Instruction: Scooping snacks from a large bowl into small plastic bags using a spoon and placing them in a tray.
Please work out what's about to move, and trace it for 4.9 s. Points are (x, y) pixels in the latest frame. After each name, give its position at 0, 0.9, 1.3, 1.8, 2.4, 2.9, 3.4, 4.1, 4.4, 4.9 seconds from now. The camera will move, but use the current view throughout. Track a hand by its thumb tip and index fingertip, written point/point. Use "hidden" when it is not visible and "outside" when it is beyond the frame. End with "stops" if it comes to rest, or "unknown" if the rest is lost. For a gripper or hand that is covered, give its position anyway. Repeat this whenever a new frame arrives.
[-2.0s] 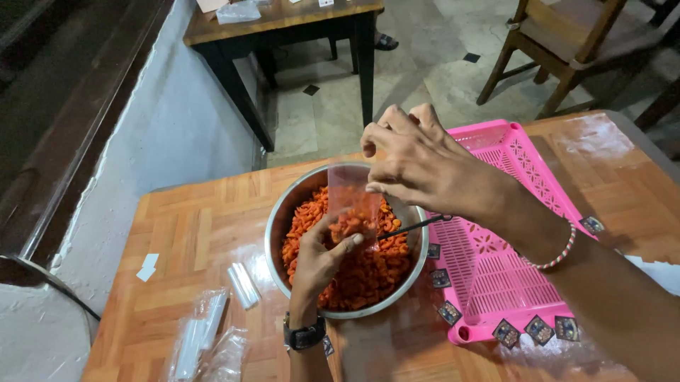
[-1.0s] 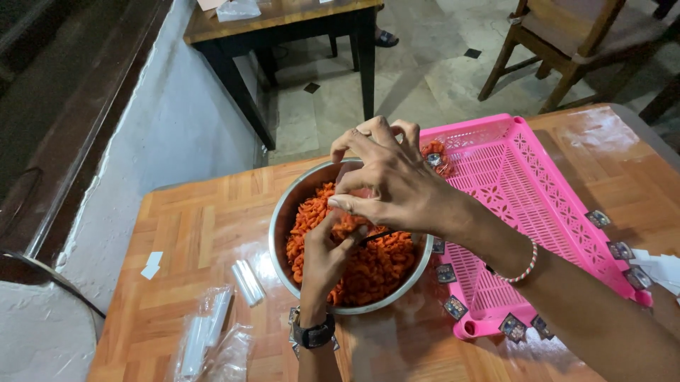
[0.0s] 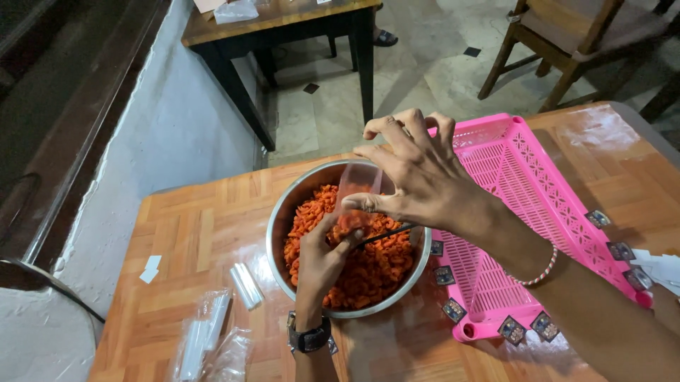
small clear plastic bag of orange snacks: (357, 199) (356, 209) (357, 211) (356, 207) (370, 206) (346, 199) (342, 198) (326, 195) stops
left hand: (363, 233)/(354, 208) (362, 233)/(358, 215) (362, 234)/(358, 211) (359, 232)/(350, 206) (367, 242)/(359, 223) (349, 231)/(346, 203) (348, 229)/(344, 205) (338, 223)/(327, 200) stops
right hand: (351, 210)/(360, 155) (377, 173)/(366, 147) (373, 189)/(372, 175) (368, 192)/(376, 185) (380, 168)/(386, 170) (333, 147)/(345, 139) (355, 180)/(346, 161) (390, 228)/(393, 216) (388, 248)/(393, 241) (395, 242)/(403, 240)

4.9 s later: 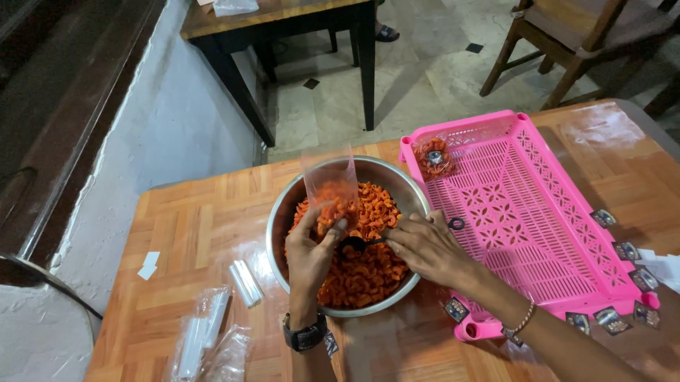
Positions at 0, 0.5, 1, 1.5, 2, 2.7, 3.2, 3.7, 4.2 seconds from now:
black long-handled spoon: (398, 237) (427, 213) (421, 209) (426, 213) (423, 219) (425, 224) (421, 213) (432, 174) (399, 139)
left hand: (341, 225)/(334, 197) (341, 220)/(330, 196) (344, 221)/(333, 197) (345, 222)/(334, 200) (346, 221)/(334, 197) (345, 220)/(334, 197) (334, 217)/(322, 197) (343, 221)/(337, 204) (346, 231)/(346, 207)
right hand: (397, 240)/(405, 238) (407, 223)/(422, 233) (397, 225)/(414, 229) (405, 222)/(429, 231) (396, 228)/(420, 239) (396, 228)/(411, 245) (406, 213)/(405, 217) (439, 170)/(432, 183) (405, 129)/(400, 127)

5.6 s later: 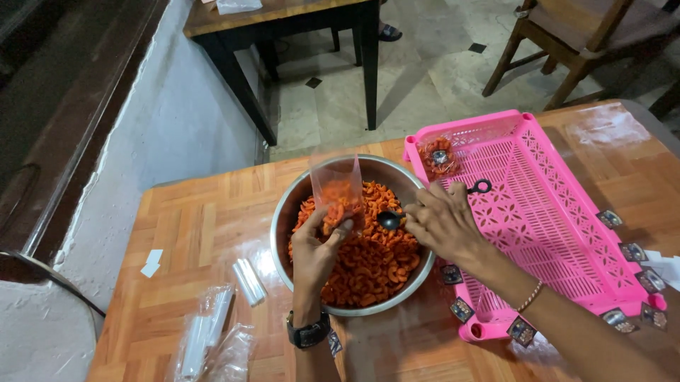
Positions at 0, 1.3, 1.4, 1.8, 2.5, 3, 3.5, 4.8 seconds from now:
small clear plastic bag of orange snacks: (338, 193) (341, 193) (340, 193) (341, 193) (336, 192) (316, 192) (326, 193) (338, 200)
black long-handled spoon: (433, 204) (429, 213) (430, 213) (428, 217) (428, 224) (432, 217) (452, 189) (456, 136)
left hand: (352, 221)/(342, 199) (353, 225)/(341, 198) (354, 224)/(339, 198) (357, 223)/(342, 197) (350, 221)/(336, 198) (340, 219)/(329, 204) (342, 217)/(334, 204) (353, 228)/(351, 211)
right hand: (413, 218)/(423, 222) (403, 231)/(426, 242) (405, 224)/(428, 240) (403, 236)/(428, 238) (399, 234)/(416, 245) (408, 222)/(408, 228) (431, 196)/(427, 189) (437, 131)/(431, 121)

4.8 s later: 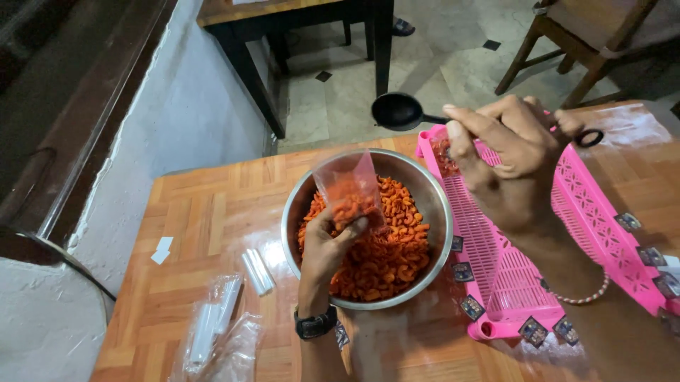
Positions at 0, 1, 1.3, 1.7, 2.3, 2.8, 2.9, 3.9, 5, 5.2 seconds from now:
small clear plastic bag of orange snacks: (350, 192) (352, 195) (377, 203) (425, 205) (424, 206) (427, 205) (428, 206) (427, 203) (446, 209) (439, 209)
black long-handled spoon: (483, 125) (410, 208) (445, 222) (412, 245) stops
left hand: (365, 220)/(363, 204) (382, 223)/(375, 221) (401, 234)/(396, 225) (442, 250)/(431, 222) (439, 245)/(435, 229) (456, 242)/(446, 239) (448, 239)/(440, 239) (437, 233)/(436, 231) (446, 237)/(438, 216) (443, 236)/(437, 217)
right hand: (456, 124)/(450, 114) (408, 214)/(402, 198) (425, 235)/(429, 188) (432, 239)/(430, 227) (421, 244)/(426, 217) (434, 236)/(438, 233) (426, 239)/(436, 236) (437, 244)/(432, 212) (439, 234)/(435, 216) (435, 232)/(433, 217)

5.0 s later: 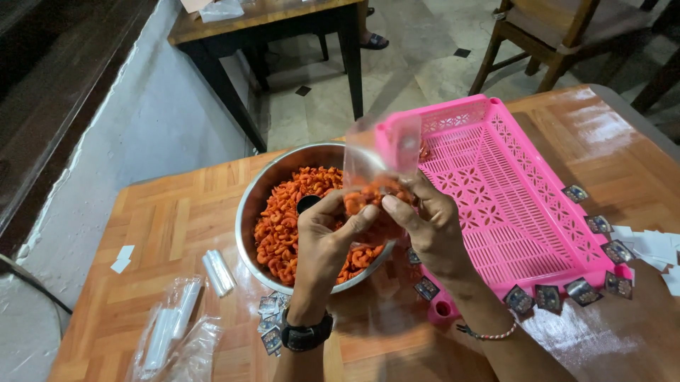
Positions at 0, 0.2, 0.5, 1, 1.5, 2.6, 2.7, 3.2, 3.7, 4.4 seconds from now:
small clear plastic bag of orange snacks: (379, 180) (374, 181) (377, 182) (367, 179) (369, 177) (363, 182) (363, 182) (368, 182) (374, 188) (366, 189)
left hand: (380, 208)/(375, 190) (377, 207)/(373, 190) (371, 202)/(376, 194) (364, 200)/(364, 187) (384, 216)/(375, 188) (382, 214)/(377, 197) (382, 213)/(377, 195) (387, 218)/(381, 197) (386, 216)/(383, 201) (367, 224)/(371, 208)
right hand: (374, 206)/(370, 189) (371, 205)/(369, 191) (371, 205)/(370, 192) (367, 207)/(372, 200) (369, 208)/(372, 199) (375, 208)/(370, 198) (374, 207)/(371, 198) (379, 201)/(373, 184) (392, 162)/(390, 160) (460, 148)/(459, 140)

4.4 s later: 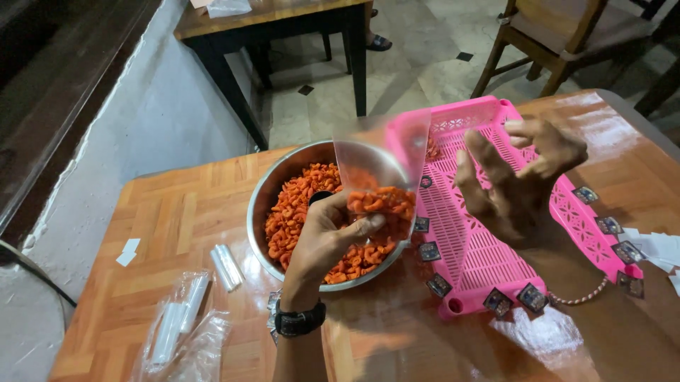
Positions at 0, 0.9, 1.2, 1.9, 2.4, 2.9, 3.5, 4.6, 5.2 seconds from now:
small clear plastic bag of orange snacks: (381, 186) (405, 211) (411, 210) (398, 211) (389, 209) (385, 195) (383, 193) (399, 190) (394, 193)
left hand: (382, 220)/(385, 205) (399, 250)/(400, 241) (398, 248)/(413, 220) (392, 221)/(386, 194) (384, 212)/(377, 192) (376, 199)/(369, 176) (376, 203)/(365, 172) (395, 209)/(388, 180) (408, 219)/(403, 197)
right hand: (477, 146)/(483, 137) (410, 172)/(399, 157) (407, 184)/(401, 157) (400, 221)/(394, 187) (400, 242)/(398, 201) (373, 221)/(377, 190) (377, 215)/(384, 200) (393, 200)/(397, 195) (387, 202)/(393, 204)

